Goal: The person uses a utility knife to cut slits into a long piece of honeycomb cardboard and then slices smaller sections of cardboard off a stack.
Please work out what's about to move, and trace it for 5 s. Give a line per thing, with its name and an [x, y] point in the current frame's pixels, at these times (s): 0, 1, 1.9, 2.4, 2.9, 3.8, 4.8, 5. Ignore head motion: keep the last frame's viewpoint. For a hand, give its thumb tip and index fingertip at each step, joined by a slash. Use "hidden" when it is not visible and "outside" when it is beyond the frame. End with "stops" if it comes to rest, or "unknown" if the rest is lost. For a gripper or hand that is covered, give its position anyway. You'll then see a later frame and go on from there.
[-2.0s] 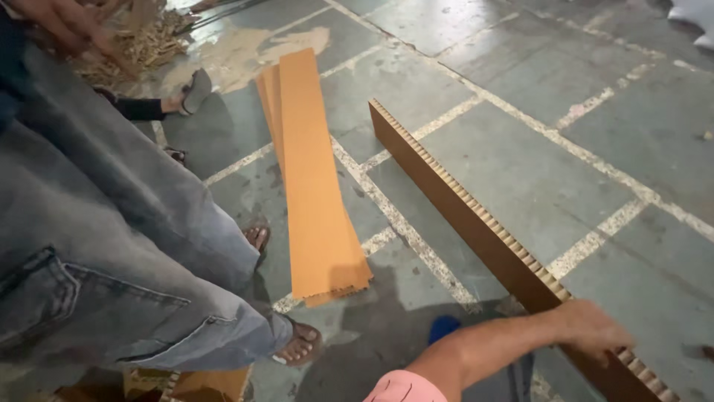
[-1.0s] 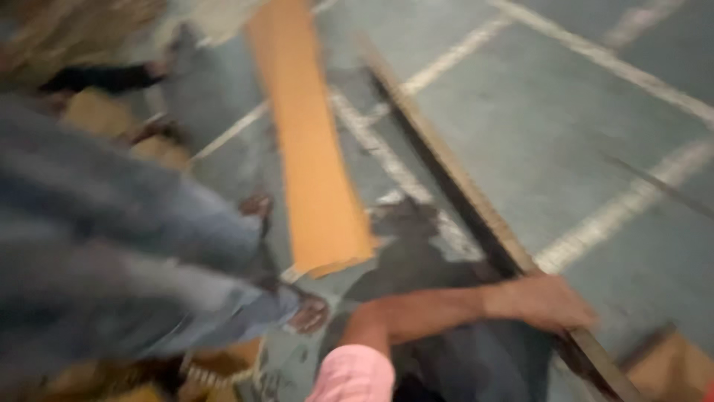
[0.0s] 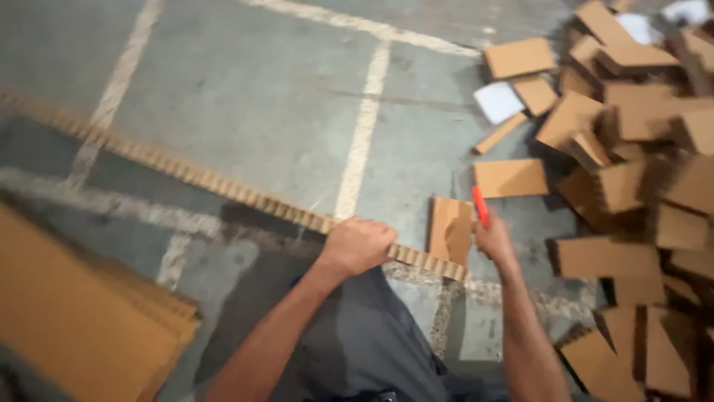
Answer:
orange utility knife: [481, 209] [504, 268] [476, 248] [575, 306] [496, 255] [458, 268] [496, 243] [495, 239]
long honeycomb cardboard strip: [234, 192] [295, 178] [305, 175] [260, 174] [295, 185] [290, 183] [313, 189] [312, 192]
left hand: [389, 258]/[383, 243] [455, 230]/[450, 205] [463, 228]/[458, 206] [419, 217]/[426, 196] [466, 229]/[462, 207] [469, 222]/[467, 202] [465, 222]/[462, 201] [464, 223]/[461, 202]
right hand: [475, 216]/[476, 205] [485, 290]/[512, 268] [461, 281]/[479, 252] [529, 307]/[558, 290] [478, 281]/[505, 258] [456, 287]/[465, 259] [478, 272]/[504, 246] [479, 270]/[504, 242]

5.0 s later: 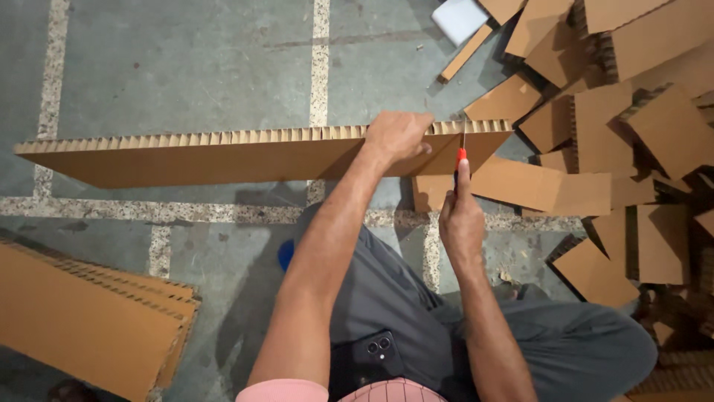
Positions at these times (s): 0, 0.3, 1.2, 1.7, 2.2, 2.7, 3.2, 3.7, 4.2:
orange utility knife: [461, 159] [461, 158] [457, 158] [442, 200] [516, 205] [460, 174] [261, 291] [353, 193] [466, 177]
long honeycomb cardboard strip: [263, 155] [262, 152] [266, 157] [248, 163] [256, 147] [330, 139] [308, 148] [316, 170] [288, 163]
left hand: [427, 150]/[420, 128] [429, 149]/[420, 126] [428, 150]/[420, 128] [421, 147]/[415, 126] [390, 147]/[389, 121] [446, 147]/[445, 131] [384, 161]/[385, 144] [374, 152]/[369, 137] [429, 160]/[420, 137]
right hand: [452, 194]/[469, 159] [452, 194]/[470, 159] [448, 192]/[466, 158] [449, 210]/[453, 180] [497, 220]/[529, 193] [443, 196]/[457, 160] [322, 297]/[269, 286] [362, 219]/[356, 182] [460, 210]/[475, 177]

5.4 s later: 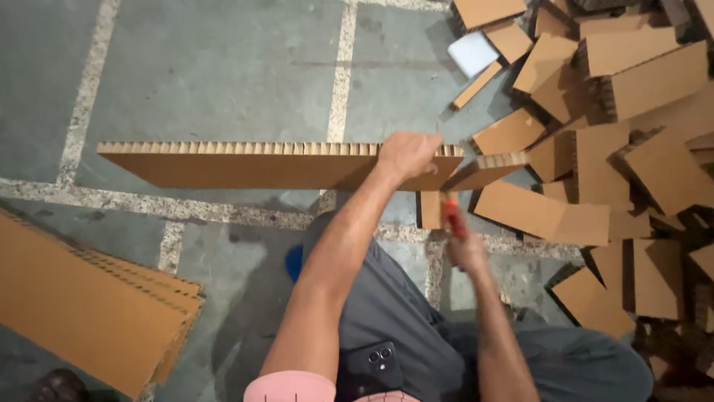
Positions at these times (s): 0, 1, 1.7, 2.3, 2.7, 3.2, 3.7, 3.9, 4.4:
orange utility knife: [455, 219] [467, 190] [462, 184] [457, 218] [452, 210] [477, 166] [475, 178] [460, 189] [578, 227]
long honeycomb cardboard strip: [281, 165] [329, 172] [332, 172] [311, 170] [334, 164] [347, 167] [333, 170] [332, 174] [325, 169]
left hand: [434, 168]/[432, 145] [427, 172]/[422, 152] [428, 173]/[424, 152] [414, 166]/[415, 143] [418, 164]/[417, 143] [418, 170]/[417, 147] [423, 171]/[419, 149] [423, 175]/[419, 153] [411, 172]/[413, 148]
right hand: [456, 226]/[468, 198] [460, 221]/[473, 188] [453, 216]/[468, 185] [456, 233]/[457, 202] [457, 237]/[460, 206] [471, 202]/[488, 166] [465, 214]/[479, 182] [451, 231]/[461, 194] [545, 229]/[574, 225]

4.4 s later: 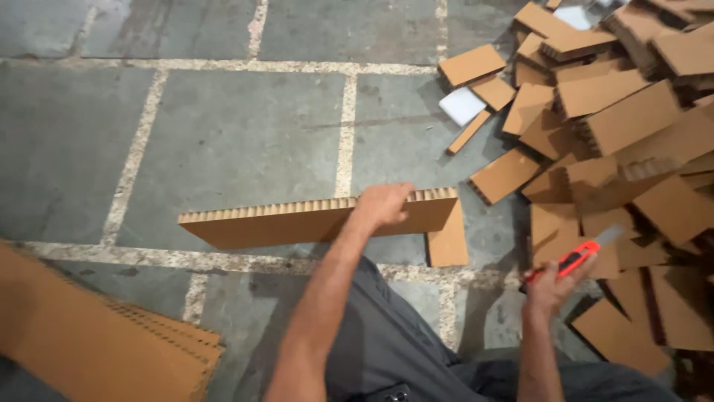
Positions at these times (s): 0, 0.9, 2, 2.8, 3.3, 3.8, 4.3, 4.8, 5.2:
orange utility knife: [573, 260] [456, 216] [527, 240] [454, 217] [447, 225] [523, 246] [455, 216] [455, 209] [442, 256]
long honeycomb cardboard strip: [321, 220] [353, 212] [366, 208] [371, 212] [371, 207] [341, 208] [392, 205] [394, 204] [380, 215]
left hand: [401, 217]/[401, 195] [429, 208]/[426, 191] [420, 210]/[417, 191] [427, 208]/[424, 189] [427, 206]/[429, 188] [398, 211]/[398, 186] [430, 205]/[428, 189] stops
right hand: [541, 264]/[570, 258] [452, 248]/[461, 215] [513, 267]/[538, 239] [449, 247]/[459, 214] [447, 253]/[454, 224] [504, 267]/[512, 248] [450, 247]/[462, 215] [452, 241]/[462, 208] [447, 270]/[451, 238]

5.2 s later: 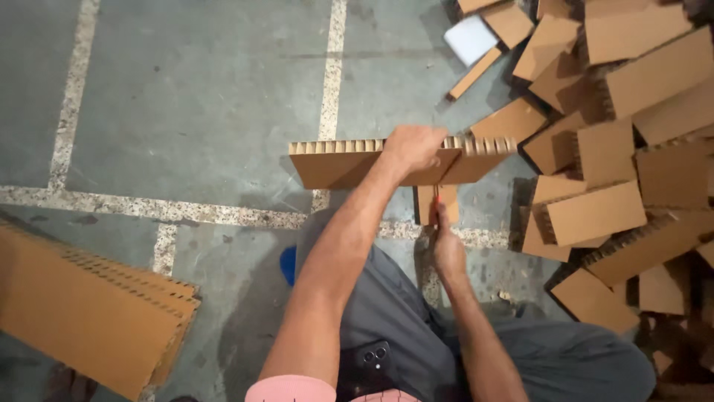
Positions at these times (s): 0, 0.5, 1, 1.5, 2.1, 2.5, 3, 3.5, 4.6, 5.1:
orange utility knife: [436, 208] [644, 232] [459, 174] [458, 163] [474, 209] [524, 209] [468, 173] [448, 186] [507, 209] [482, 204]
long honeycomb cardboard strip: [375, 163] [372, 160] [419, 155] [421, 153] [390, 162] [453, 159] [450, 153] [445, 157] [451, 188] [445, 193]
left hand: [434, 156]/[436, 135] [380, 160]/[379, 136] [423, 158]/[423, 136] [427, 154]/[427, 134] [423, 158]/[426, 137] [431, 161]/[431, 140] [426, 157]/[428, 137] [426, 152]/[427, 136] [418, 212]/[423, 201] [436, 202]/[448, 174]
right hand: [440, 222]/[448, 190] [588, 233]/[634, 225] [450, 207]/[468, 174] [449, 198]/[467, 164] [478, 218]/[487, 196] [502, 222]/[540, 199] [458, 205]/[476, 172] [443, 211]/[453, 183] [482, 222]/[481, 200] [461, 212]/[471, 197]

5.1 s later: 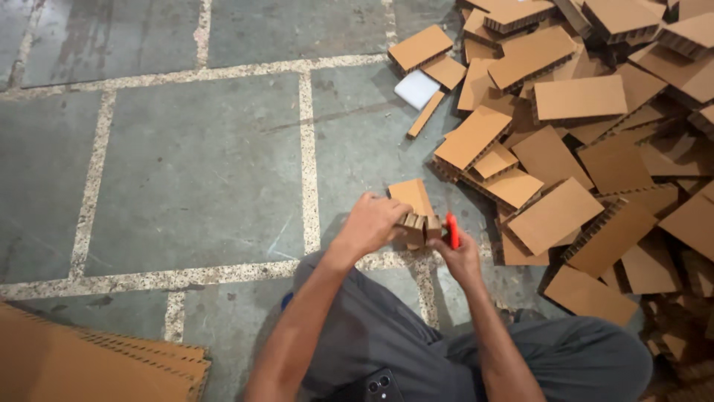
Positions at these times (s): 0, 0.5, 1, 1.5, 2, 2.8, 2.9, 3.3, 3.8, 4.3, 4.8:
orange utility knife: [452, 231] [428, 199] [421, 186] [414, 222] [537, 239] [302, 237] [339, 235] [370, 232] [448, 232] [463, 253] [476, 270]
long honeycomb cardboard strip: [413, 226] [402, 190] [401, 187] [400, 184] [436, 141] hidden hidden hidden hidden hidden hidden
long honeycomb cardboard strip: [78, 363] [78, 363] [78, 363] [78, 363] [78, 363] outside outside outside [185, 254] [269, 246] [262, 240]
left hand: [402, 233]/[406, 208] [402, 186]/[396, 171] [402, 183]/[396, 169] [401, 183]/[394, 170] [450, 177]/[426, 138] outside outside [199, 297]/[199, 290] [404, 321]/[394, 311] [358, 300]/[367, 280] [384, 228]/[386, 209]
right hand: [435, 242]/[441, 227] [428, 231]/[433, 201] [423, 220]/[426, 188] [412, 246]/[419, 216] [489, 235]/[518, 207] [346, 267]/[316, 233] [369, 260]/[345, 228] [375, 255]/[364, 238] [431, 256]/[430, 229] [438, 272]/[428, 258] [463, 273]/[485, 254]

